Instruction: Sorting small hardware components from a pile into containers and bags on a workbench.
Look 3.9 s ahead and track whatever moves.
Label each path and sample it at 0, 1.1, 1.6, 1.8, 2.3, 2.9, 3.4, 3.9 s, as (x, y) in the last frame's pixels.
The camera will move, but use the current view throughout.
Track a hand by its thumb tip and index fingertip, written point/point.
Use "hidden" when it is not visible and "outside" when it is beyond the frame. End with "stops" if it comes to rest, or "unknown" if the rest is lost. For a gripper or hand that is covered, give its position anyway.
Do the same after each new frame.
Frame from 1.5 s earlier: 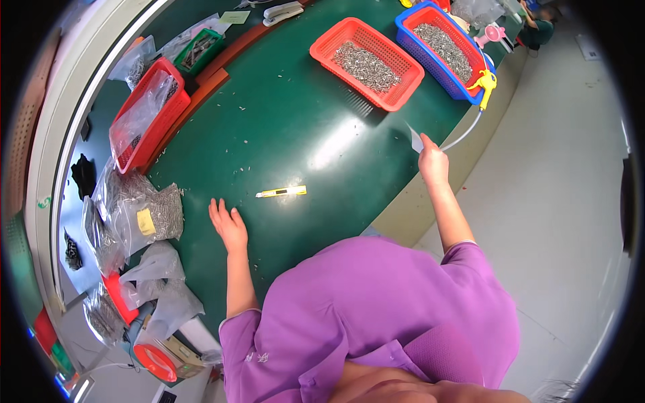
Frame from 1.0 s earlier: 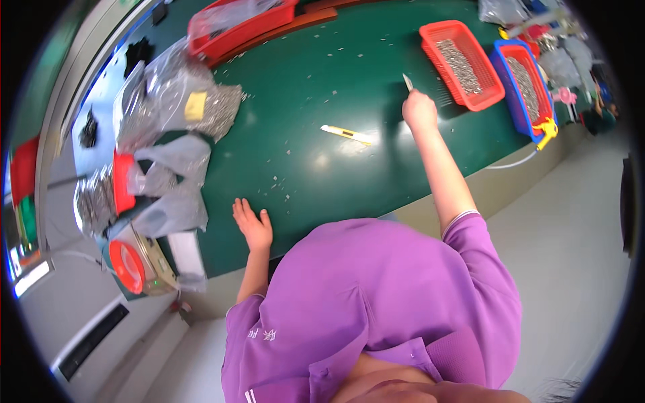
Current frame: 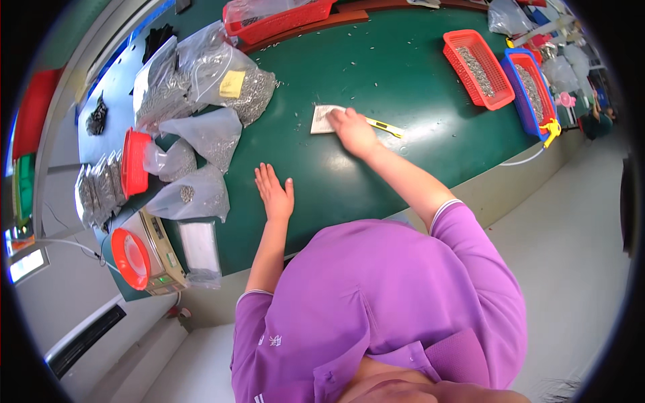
white paper card: (326, 119) (471, 141) (447, 84) (449, 85) (406, 70) (473, 15) (444, 15) (410, 19)
yellow utility knife: (384, 127) (367, 91) (355, 117) (362, 138) (360, 140) (352, 129) stops
left hand: (289, 179)/(268, 164) (373, 116)/(372, 97) (367, 126)/(368, 121) (375, 147)/(377, 141) (351, 155)/(352, 144) (343, 148)/(343, 134) stops
right hand: (340, 131)/(332, 119) (475, 146)/(473, 137) (456, 102)/(453, 86) (458, 102)/(459, 85) (416, 83)/(414, 70) (480, 24)/(477, 17) (459, 23)/(447, 17) (425, 30)/(415, 21)

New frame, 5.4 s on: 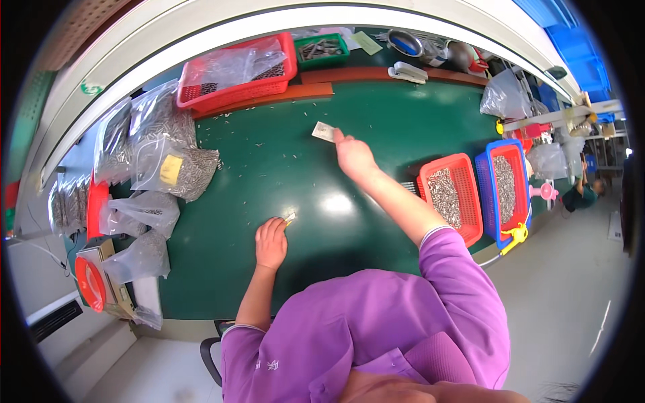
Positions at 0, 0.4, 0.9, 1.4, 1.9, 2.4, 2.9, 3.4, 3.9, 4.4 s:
white paper card: (324, 132) (344, 100) (262, 129) (203, 136) (212, 142) (212, 144) (227, 169) (228, 171) (225, 134) (228, 141)
left hand: (283, 235)/(284, 222) (258, 218)/(238, 207) (244, 193)/(227, 182) (231, 201)/(217, 192) (232, 201)/(218, 192) unknown
right hand: (347, 145)/(344, 131) (363, 110)/(356, 100) (288, 130)/(272, 120) (214, 129)/(209, 126) (216, 127)/(207, 132) (222, 133)/(219, 135) (236, 158)/(225, 158) (236, 158)/(226, 160) (239, 123)/(227, 122) (241, 134)/(231, 134)

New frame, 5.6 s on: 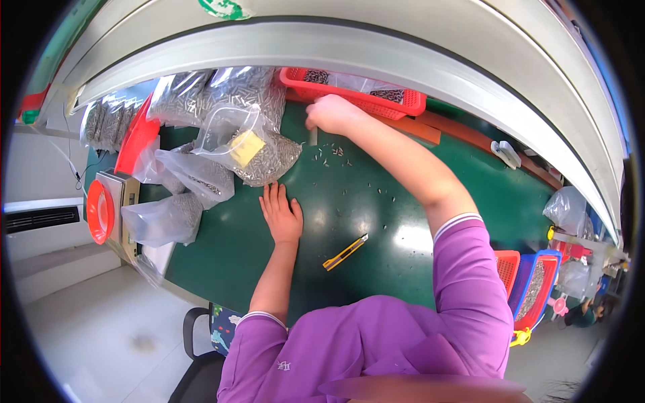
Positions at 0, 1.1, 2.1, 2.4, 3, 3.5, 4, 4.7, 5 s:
white paper card: (313, 135) (370, 133) (400, 175) (428, 167) (451, 238) (397, 308) (411, 272) (393, 212) (410, 231)
small bunch of loose metal pins: (333, 155) (369, 149) (378, 187) (379, 195) (379, 195) (380, 201) (381, 206) (385, 197) (429, 235)
right hand: (318, 126)/(314, 128) (384, 142)/(377, 132) (410, 188)/(405, 174) (436, 184)/(433, 169) (452, 253)/(456, 238) (392, 318)/(397, 307) (408, 280)/(413, 269) (384, 225)/(390, 210) (401, 237)/(404, 223)

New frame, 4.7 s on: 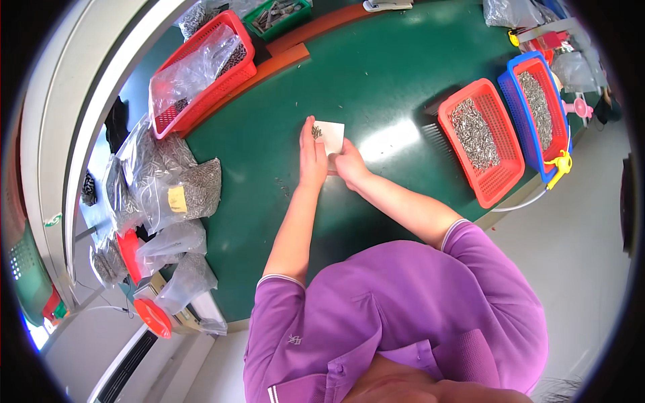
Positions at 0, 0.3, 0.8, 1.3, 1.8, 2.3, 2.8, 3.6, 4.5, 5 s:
white paper card: (329, 139) (353, 143) (503, 162) (431, 129) (385, 135) (385, 135) (385, 135) (385, 135) (388, 127) (381, 125)
clear bag of metal parts with yellow label: (182, 195) (182, 195) (182, 195) (182, 195) (182, 195) (182, 195) (182, 195) (182, 195) (189, 193) (202, 182)
small bunch of loose metal pins: (316, 132) (378, 131) (488, 142) hidden hidden hidden hidden hidden hidden hidden
left hand: (317, 141)/(311, 118) (352, 148)/(343, 120) (472, 149)/(479, 123) (330, 132)/(330, 127) (251, 239)/(247, 235) (228, 198)/(227, 202) (221, 200)/(225, 207) (387, 208)/(390, 202) (172, 194)/(133, 204) (182, 187)/(178, 184)
right hand: (332, 156)/(328, 139) (351, 155)/(348, 140) (503, 171)/(506, 152) (447, 134)/(442, 114) (321, 69)/(305, 60) (317, 70)/(302, 61) (295, 75)/(289, 71) (385, 180)/(374, 186) (393, 132)/(398, 97) (385, 119)/(390, 110)

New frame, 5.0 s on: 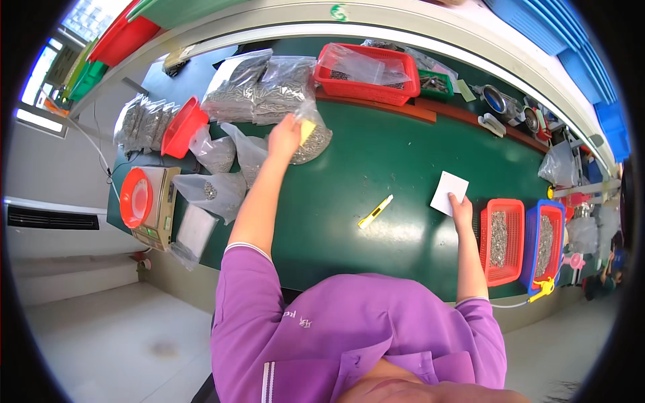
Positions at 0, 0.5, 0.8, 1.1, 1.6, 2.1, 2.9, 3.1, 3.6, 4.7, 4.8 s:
white paper card: (450, 193) (420, 163) (360, 133) (337, 123) (306, 137) (302, 146) (317, 163) (329, 163) (359, 156) (384, 158) (384, 158)
clear bag of metal parts with yellow label: (305, 136) (320, 160) (331, 184) (339, 199) (338, 201) (341, 203) (333, 191) (332, 186) (320, 152) (301, 126) (301, 126)
left hand: (300, 123)/(294, 119) (330, 168)/(328, 164) (345, 196)/(343, 192) (347, 218)/(347, 213) (346, 222)/(346, 219) (350, 226)/(352, 222) (334, 204)/(335, 199) (326, 191)/(326, 188) (310, 146)/(307, 141) (318, 217)/(313, 199) (325, 212)/(322, 195)
right hand: (449, 194)/(453, 192) (425, 167)/(426, 161) (381, 138)/(368, 126) (352, 130)/(342, 119) (323, 139)/(309, 129) (312, 142)/(307, 142) (328, 159)/(320, 160) (340, 162)/(332, 162) (372, 157)/(359, 153) (415, 133)/(415, 132) (413, 138)/(411, 136)

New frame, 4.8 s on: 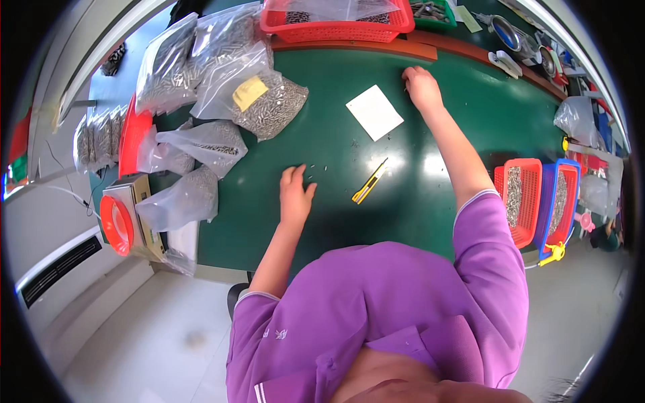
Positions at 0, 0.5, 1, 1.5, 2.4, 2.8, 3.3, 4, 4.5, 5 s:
yellow utility knife: (369, 182) (369, 182) (369, 182) (369, 182) (395, 183) (479, 278) (493, 278) (566, 279) (576, 282) (576, 282)
left hand: (311, 185)/(303, 167) (311, 183)/(312, 176) (317, 193)/(318, 189) (346, 240)/(349, 232) (376, 185)/(370, 181) (452, 267)/(453, 259) (415, 246)/(414, 236) (422, 231)/(420, 222) (480, 219)/(467, 209) (480, 214)/(471, 209)
right hand: (407, 80)/(404, 77) (330, 172)/(327, 170) (347, 200)/(340, 202) (396, 210)/(389, 208) (479, 268)/(477, 262) (463, 250)/(451, 241) (476, 244)/(473, 237) (553, 243)/(567, 234) (543, 229)/(552, 221) (546, 242)/(552, 235)

